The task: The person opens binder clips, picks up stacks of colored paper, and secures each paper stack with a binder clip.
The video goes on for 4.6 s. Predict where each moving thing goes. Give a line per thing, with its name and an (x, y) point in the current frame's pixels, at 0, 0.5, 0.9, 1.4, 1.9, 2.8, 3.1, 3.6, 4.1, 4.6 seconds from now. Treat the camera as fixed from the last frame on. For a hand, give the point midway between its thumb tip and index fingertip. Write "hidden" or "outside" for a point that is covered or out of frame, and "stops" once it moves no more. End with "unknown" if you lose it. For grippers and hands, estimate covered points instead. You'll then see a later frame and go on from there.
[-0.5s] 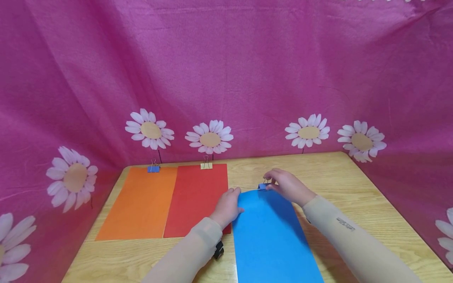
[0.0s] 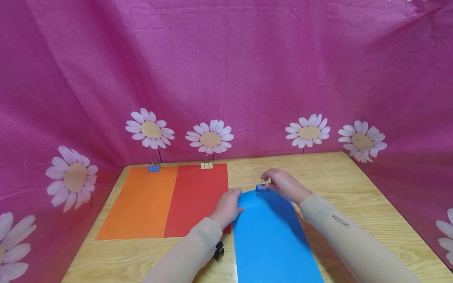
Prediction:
right hand: (264, 181) (262, 181) (262, 182) (262, 185) (263, 186) (262, 183) (262, 184) (267, 185) (270, 202) (270, 233)

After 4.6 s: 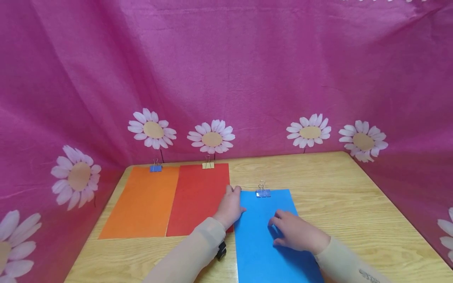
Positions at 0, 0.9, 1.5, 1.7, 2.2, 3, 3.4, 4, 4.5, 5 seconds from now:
blue paper stack: (272, 237) (270, 236) (270, 236) (270, 236) (270, 235) (268, 227) (266, 219) (264, 208) (262, 201) (260, 196)
purple-blue binder clip: (263, 193) (263, 193) (263, 193) (263, 193) (263, 192) (261, 187) (260, 182) (259, 175) (258, 170) (256, 165)
left hand: (246, 195) (242, 203) (230, 221) stops
right hand: (272, 232) (273, 246) (271, 258) (272, 261) (272, 260) (270, 250) (269, 242) (267, 229) (265, 219) (263, 213)

